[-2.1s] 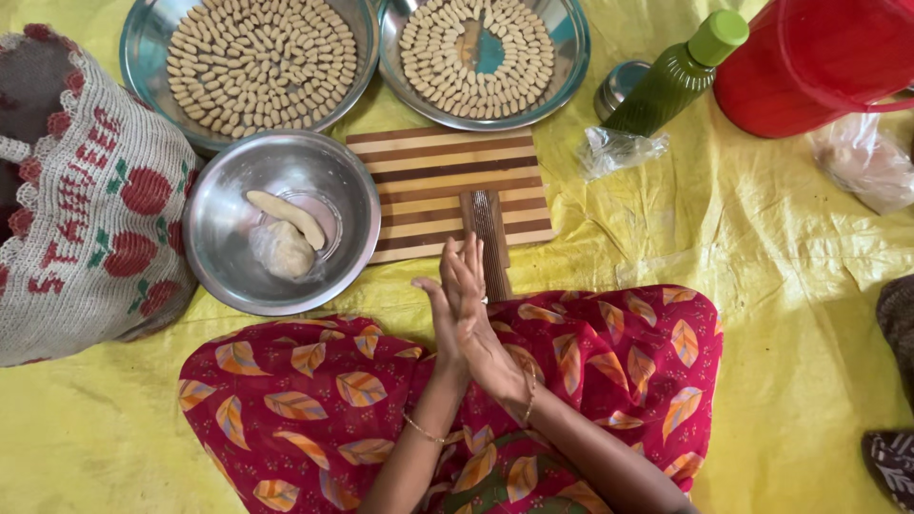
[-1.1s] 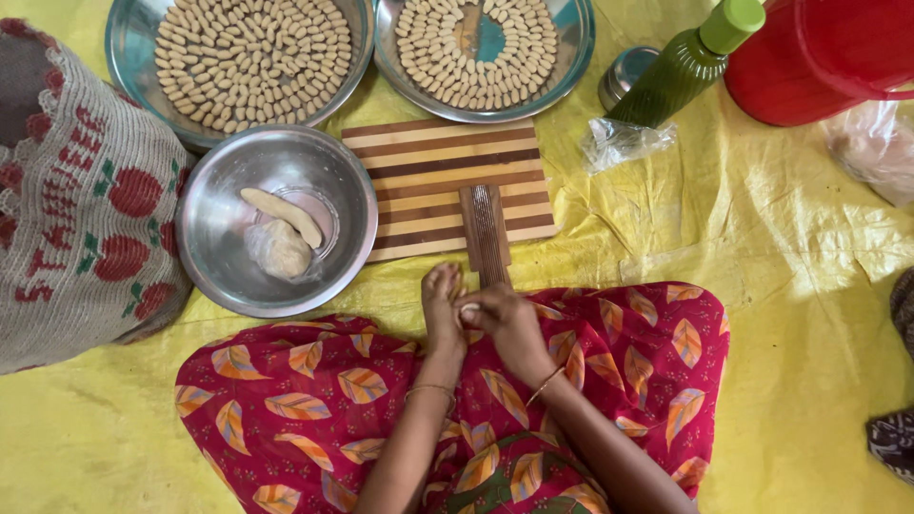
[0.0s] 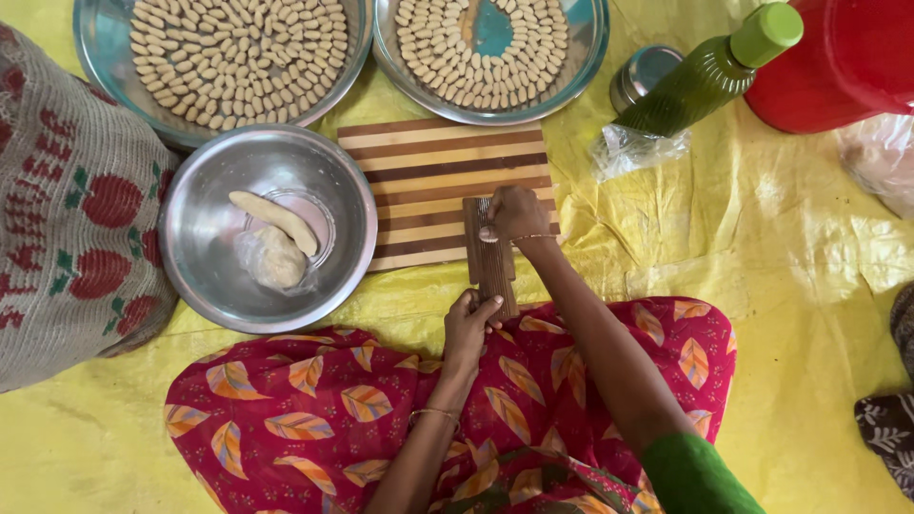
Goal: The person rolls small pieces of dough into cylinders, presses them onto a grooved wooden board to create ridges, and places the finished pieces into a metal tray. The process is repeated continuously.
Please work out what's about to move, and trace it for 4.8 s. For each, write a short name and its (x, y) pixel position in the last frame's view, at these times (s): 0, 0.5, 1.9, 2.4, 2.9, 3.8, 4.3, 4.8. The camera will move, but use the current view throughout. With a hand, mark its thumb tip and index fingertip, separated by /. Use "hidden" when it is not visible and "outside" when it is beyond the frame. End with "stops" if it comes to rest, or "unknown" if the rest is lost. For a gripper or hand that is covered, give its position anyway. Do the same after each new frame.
grooved wooden board: (490, 258) (536, 290) (519, 294) (530, 282) (540, 295) stops
long dough roll: (277, 217) (277, 217) (277, 217) (277, 217) (277, 217) (277, 217) (277, 217) (320, 240)
small dough piece: (488, 234) (520, 233) (513, 243) (536, 229) (545, 107) (521, 30) stops
left hand: (499, 300)/(495, 306) (533, 317)/(532, 324) (527, 337)/(524, 342) (537, 330)/(528, 325) (341, 232)/(342, 219) (290, 271)/(289, 251) (293, 250)/(290, 231) (358, 276)/(337, 270)
right hand: (481, 236)/(493, 221) (526, 227)/(526, 227) (534, 242)/(515, 233) (550, 233)/(541, 223) (554, 113)/(550, 103) (518, 46)/(516, 41) (541, 173)/(531, 170) (574, 312)/(570, 302)

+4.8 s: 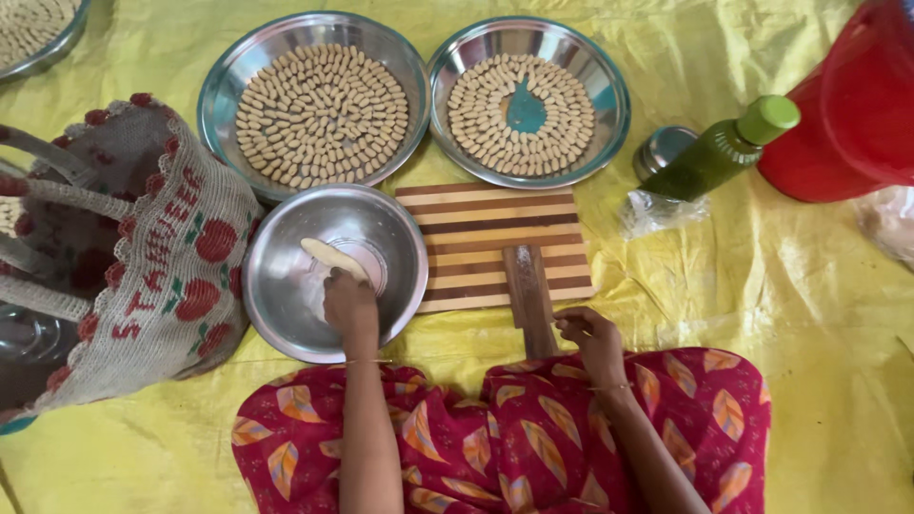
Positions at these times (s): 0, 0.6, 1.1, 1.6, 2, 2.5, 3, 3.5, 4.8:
long dough roll: (336, 258) (385, 294) (563, 347) (508, 338) (480, 348) (566, 343) (635, 327) (621, 352) (607, 355)
left hand: (363, 281)/(345, 275) (365, 286)/(365, 278) (557, 363)/(561, 328) (491, 315)/(507, 304) (445, 313)/(478, 316) (540, 351)/(551, 300) (591, 382)/(589, 391) (591, 376)/(595, 389) (597, 382)/(585, 372)
right hand: (563, 326)/(559, 317) (536, 342)/(545, 308) (543, 352)/(545, 339) (508, 365)/(509, 367) (507, 382)/(484, 377) (570, 354)/(545, 326) (699, 313)/(627, 292) (652, 305)/(619, 313) (628, 300)/(603, 310)

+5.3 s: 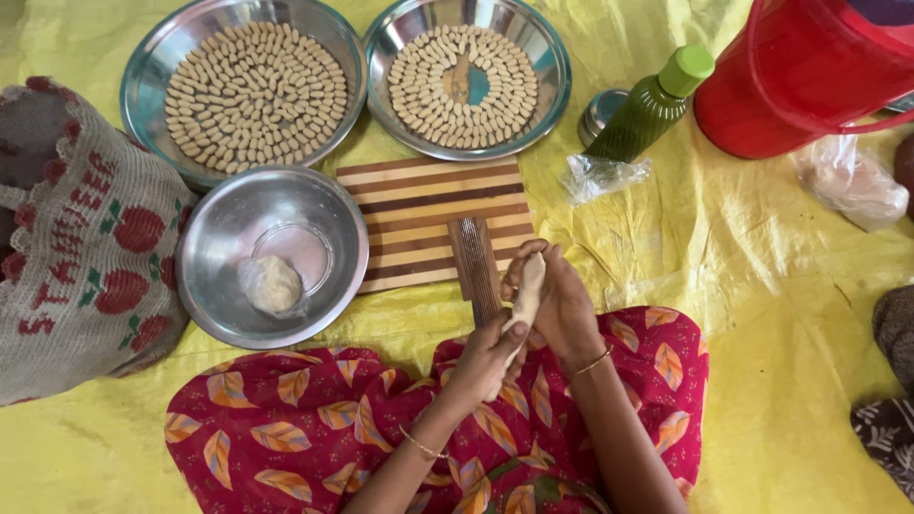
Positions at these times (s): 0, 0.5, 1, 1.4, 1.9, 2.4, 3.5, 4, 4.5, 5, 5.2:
long dough roll: (523, 314) (517, 343) (512, 365) (507, 374) (493, 366) (482, 382) (472, 378) (343, 286) (296, 288) stops
small dough piece: hidden hidden hidden hidden hidden hidden (528, 339) (553, 305) hidden hidden hidden
left hand: (522, 323)/(530, 330) (526, 324)/(536, 334) (529, 336)/(537, 344) (530, 337)/(535, 355) (521, 339)/(521, 356) (518, 349)/(521, 338) (509, 342)/(513, 336) (365, 290)/(356, 259) (462, 311)/(467, 263) (365, 366)/(403, 266) (362, 355)/(395, 263)
right hand: (559, 250)/(530, 266) (562, 242)/(528, 270) (550, 247)/(530, 282) (544, 253)/(524, 285) (534, 277)/(514, 285) (525, 344)/(509, 326) (525, 346)/(521, 332) (551, 309)/(550, 298) (484, 339)/(466, 326) (436, 412)/(438, 306) (428, 393)/(434, 301)

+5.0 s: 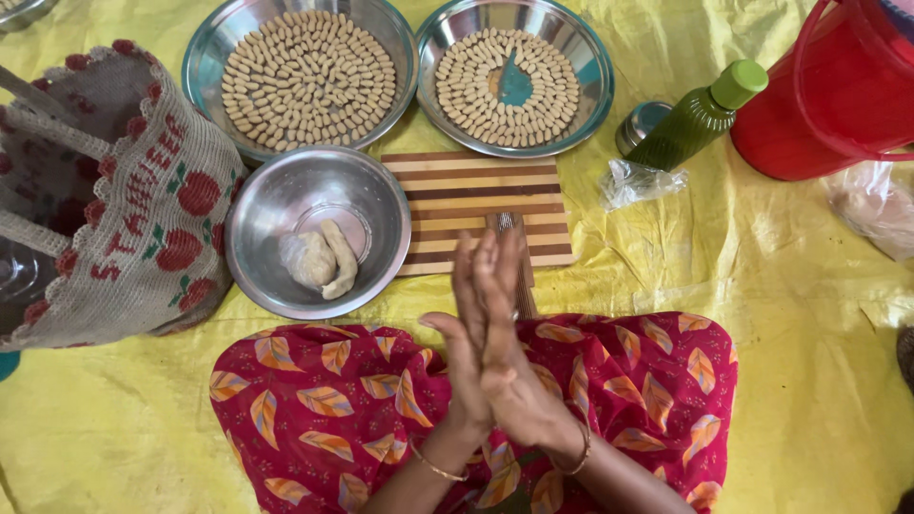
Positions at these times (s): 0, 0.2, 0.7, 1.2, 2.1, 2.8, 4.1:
grooved wooden board: (513, 261) (513, 261) (513, 261) (509, 266) (509, 283) (514, 272) (516, 253)
small dough piece: hidden hidden (470, 325) (521, 299) (508, 253) (523, 232) hidden
left hand: (440, 325)/(473, 238) (432, 317)/(460, 237) (427, 268)/(493, 231) (510, 307)/(509, 311) (515, 308)/(508, 316) (509, 307)/(505, 311) (426, 290)/(470, 249)
right hand: (505, 374)/(500, 280) (494, 358)/(492, 278) (486, 327)/(471, 272) (527, 300)/(521, 294) (511, 239)/(519, 232) (531, 223)/(523, 217) (455, 346)/(453, 285)

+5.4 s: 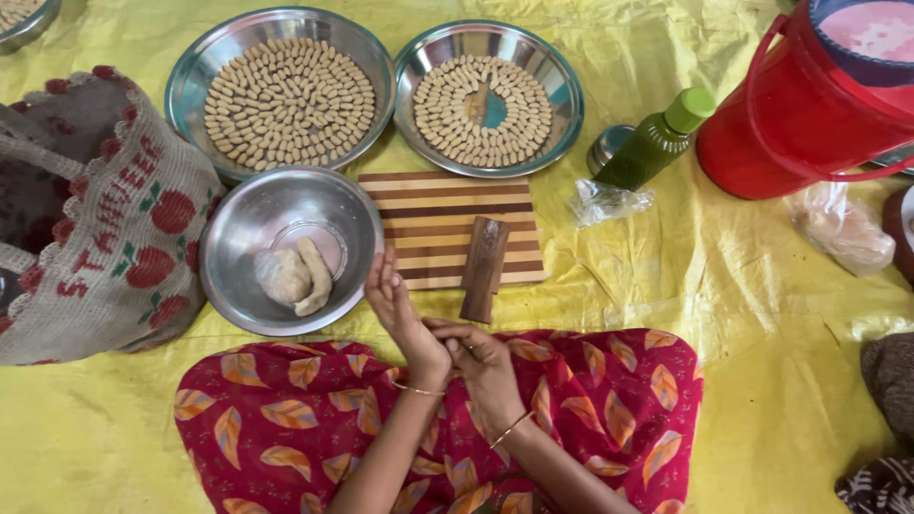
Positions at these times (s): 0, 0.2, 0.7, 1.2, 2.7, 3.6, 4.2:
grooved wooden board: (484, 268) (484, 268) (484, 268) (484, 268) (477, 299) (481, 301) (469, 284)
small dough piece: hidden hidden (491, 337) hidden (478, 280) (484, 251) (511, 132)
left hand: (397, 283)/(388, 251) (436, 330)/(449, 291) outside/(602, 512) (501, 474)/(540, 466) (482, 337)/(483, 339) (483, 340)/(480, 340) (280, 207)/(285, 199)
right hand: (452, 340)/(436, 330) (492, 317)/(482, 320) (494, 322)/(481, 326) (508, 313)/(497, 311) (478, 284)/(484, 267) (481, 251)/(483, 244) (516, 132)/(514, 125)

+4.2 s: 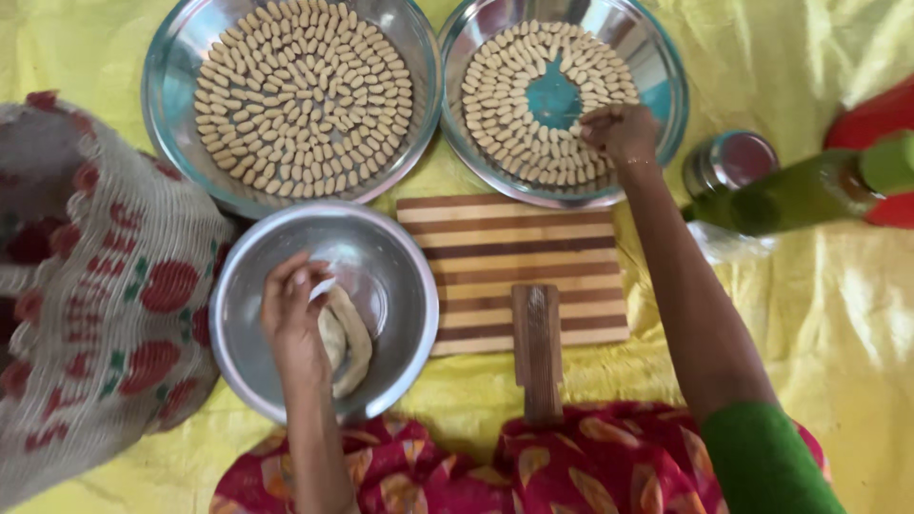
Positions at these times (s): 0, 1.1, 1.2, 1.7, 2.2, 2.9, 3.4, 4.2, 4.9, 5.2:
long dough roll: (356, 340) (356, 340) (356, 340) (357, 309) outside outside outside outside outside outside
left hand: (302, 269)/(307, 252) (292, 300)/(291, 290) (312, 299)/(308, 289) (356, 334)/(347, 332) outside outside outside outside outside outside
right hand: (586, 129)/(584, 120) (527, 130)/(522, 127) (525, 225)/(522, 218) (537, 415)/(530, 401) outside outside outside outside outside outside

